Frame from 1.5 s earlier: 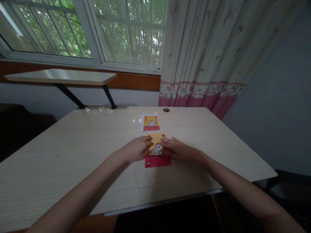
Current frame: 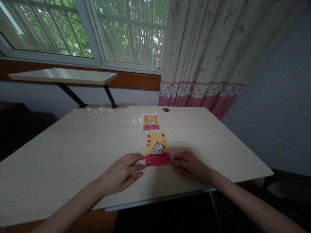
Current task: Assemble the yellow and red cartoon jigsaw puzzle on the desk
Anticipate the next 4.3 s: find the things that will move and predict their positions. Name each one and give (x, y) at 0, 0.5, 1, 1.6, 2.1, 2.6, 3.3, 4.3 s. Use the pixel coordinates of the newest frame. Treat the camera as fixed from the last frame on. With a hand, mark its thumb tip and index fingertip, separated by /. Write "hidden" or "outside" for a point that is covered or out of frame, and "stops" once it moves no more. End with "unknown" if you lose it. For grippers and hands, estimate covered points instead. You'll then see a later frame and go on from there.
yellow and red cartoon jigsaw puzzle: (157, 148) (158, 149) (168, 146) (204, 138) (215, 140) stops
white-bordered cartoon picture card: (151, 122) (151, 122) (151, 122) (151, 122) (151, 122) (151, 122) (172, 117) (201, 120)
left hand: (139, 174)/(146, 169) (146, 163)/(147, 144) (158, 156)/(158, 140) (140, 139)/(139, 133) stops
right hand: (178, 171)/(171, 165) (169, 153)/(166, 140) (168, 149)/(166, 142) (208, 142)/(202, 136) (219, 142)/(214, 138) (209, 139)/(203, 134) (171, 128)/(172, 125) (200, 124)/(199, 122)

